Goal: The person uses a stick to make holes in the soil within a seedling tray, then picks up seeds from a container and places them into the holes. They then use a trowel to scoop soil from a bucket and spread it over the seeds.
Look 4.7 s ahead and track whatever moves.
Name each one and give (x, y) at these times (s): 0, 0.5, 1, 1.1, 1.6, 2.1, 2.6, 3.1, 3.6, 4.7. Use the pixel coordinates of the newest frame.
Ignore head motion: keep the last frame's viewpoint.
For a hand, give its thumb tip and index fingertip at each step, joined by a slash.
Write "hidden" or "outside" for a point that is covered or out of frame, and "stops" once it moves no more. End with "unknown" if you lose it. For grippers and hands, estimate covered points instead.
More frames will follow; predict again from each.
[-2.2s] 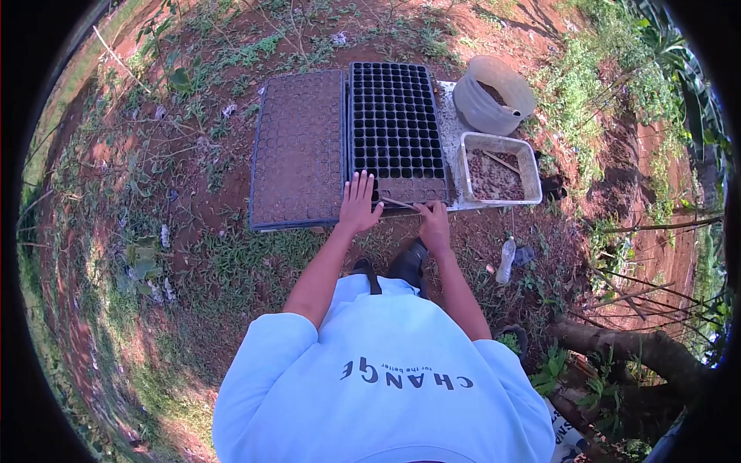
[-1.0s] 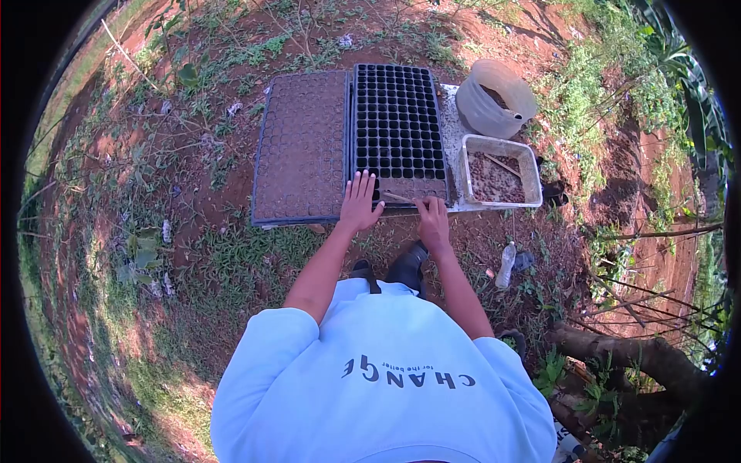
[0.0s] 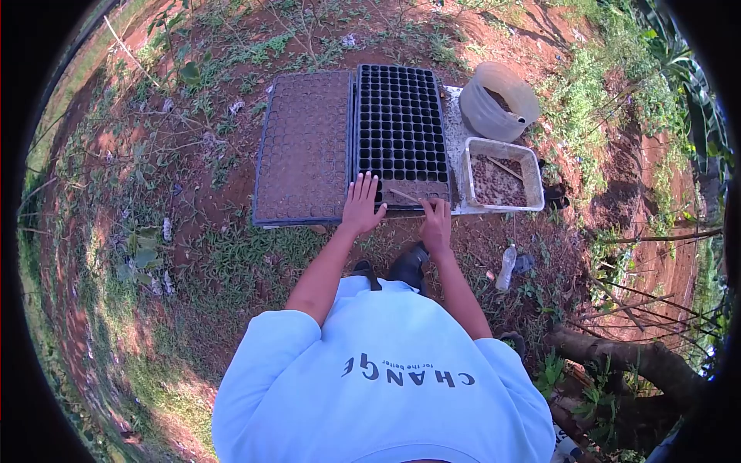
right hand: (427, 218)/(422, 200) (431, 219)/(424, 201) (428, 217)/(421, 201) (430, 216)/(424, 199) (431, 216)/(425, 200) (428, 216)/(422, 200) (429, 209)/(425, 195) (424, 199)/(422, 188) (409, 195)/(408, 181) (400, 201)/(399, 190)

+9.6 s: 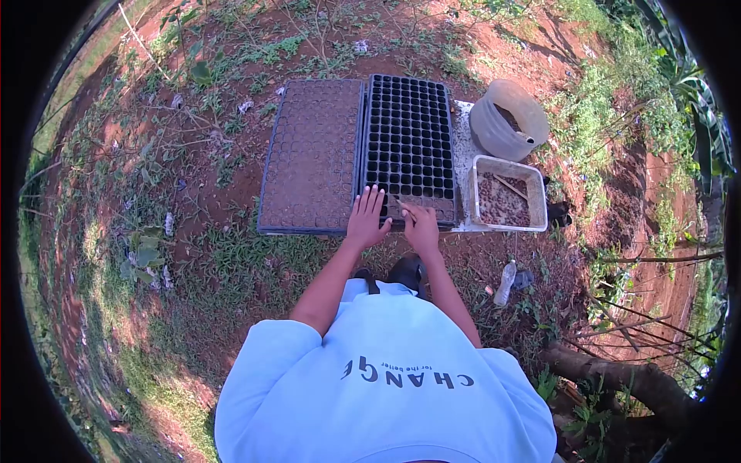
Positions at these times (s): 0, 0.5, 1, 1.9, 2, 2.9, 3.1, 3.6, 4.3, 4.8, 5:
thin wooden stick: (405, 208) (405, 210) (405, 211) (406, 210) (406, 209) (409, 209) (407, 211) (415, 207) (436, 194) stops
right hand: (405, 213)/(404, 204) (404, 215)/(403, 207) (405, 215)/(404, 207) (406, 215)/(404, 207) (406, 214)/(404, 206) (409, 215)/(407, 207) (406, 216)/(404, 206) (414, 215)/(413, 204) (439, 210)/(442, 192) (500, 212)/(502, 200) (510, 217)/(513, 203)

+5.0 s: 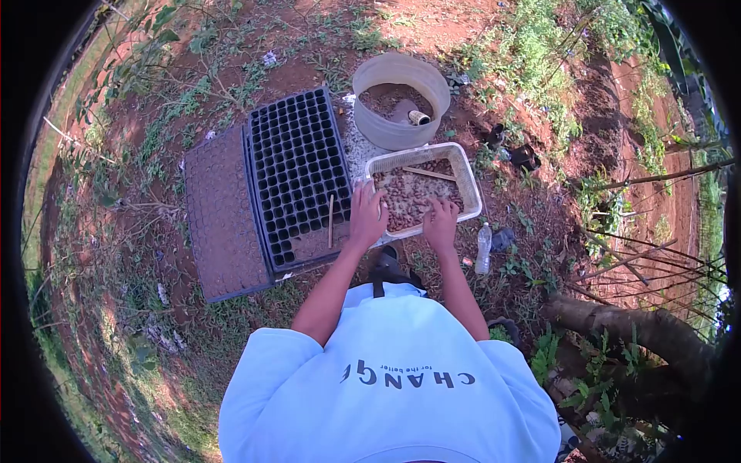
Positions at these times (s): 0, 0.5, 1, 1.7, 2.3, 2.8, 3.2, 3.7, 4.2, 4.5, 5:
small seed: hidden hidden hidden hidden hidden hidden hidden (392, 206) (323, 237) (307, 244) (303, 241)
left hand: (382, 206)/(382, 193) (391, 207)/(389, 194) (387, 207)/(388, 195) (385, 207)/(387, 194) (385, 206)/(387, 195) (385, 207)/(387, 195) (387, 207)/(388, 193) (338, 215)/(338, 200) (286, 250)/(280, 234) (293, 259)/(282, 236) unknown
right hand: (429, 213)/(429, 197) (422, 210)/(418, 203) (411, 219)/(406, 204) (403, 212)/(400, 195) (400, 211)/(397, 197) (401, 212)/(401, 202) (401, 208)/(401, 200) (390, 208)/(392, 202) (324, 238)/(326, 232) (309, 246)/(310, 241) (305, 242)/(302, 236)

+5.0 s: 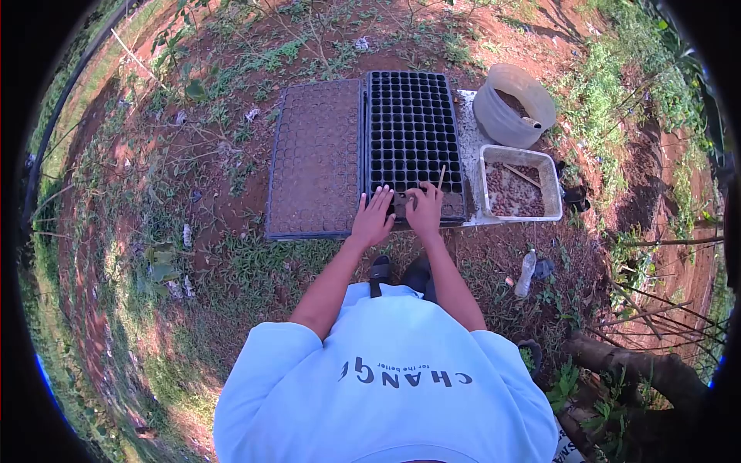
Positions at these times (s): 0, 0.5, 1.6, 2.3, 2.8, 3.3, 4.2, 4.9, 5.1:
thin wooden stick: (440, 185) (440, 185) (442, 187) (420, 192) (421, 208) stops
right hand: (410, 200)/(409, 193) (413, 210)/(406, 195) (436, 202)/(440, 193) (437, 200)/(433, 192) (442, 213)/(435, 206) stops

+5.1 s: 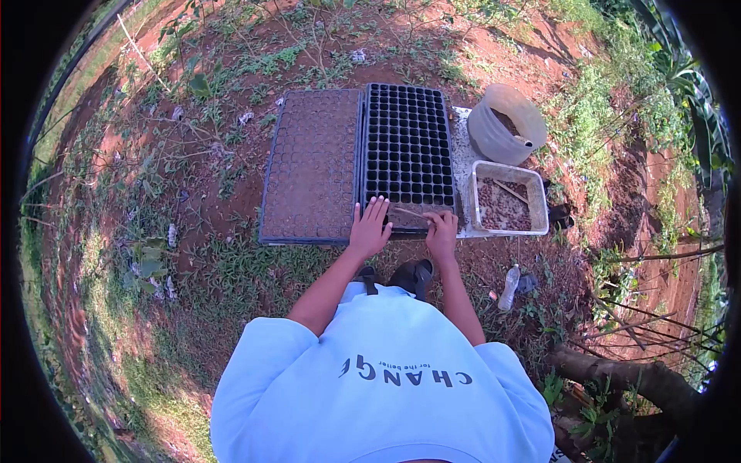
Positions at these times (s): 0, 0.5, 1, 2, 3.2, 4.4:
thin wooden stick: (413, 214) (418, 211) (420, 210) (442, 199) (457, 193) hidden
hand trowel with pale handle: (523, 141) (523, 141) (523, 141) (523, 141) (525, 125) (521, 118)
right hand: (433, 222)/(427, 214) (433, 222)/(429, 214) (433, 222)/(430, 214) (443, 215)/(446, 208) (527, 139)/(527, 132) (525, 136)/(526, 130)

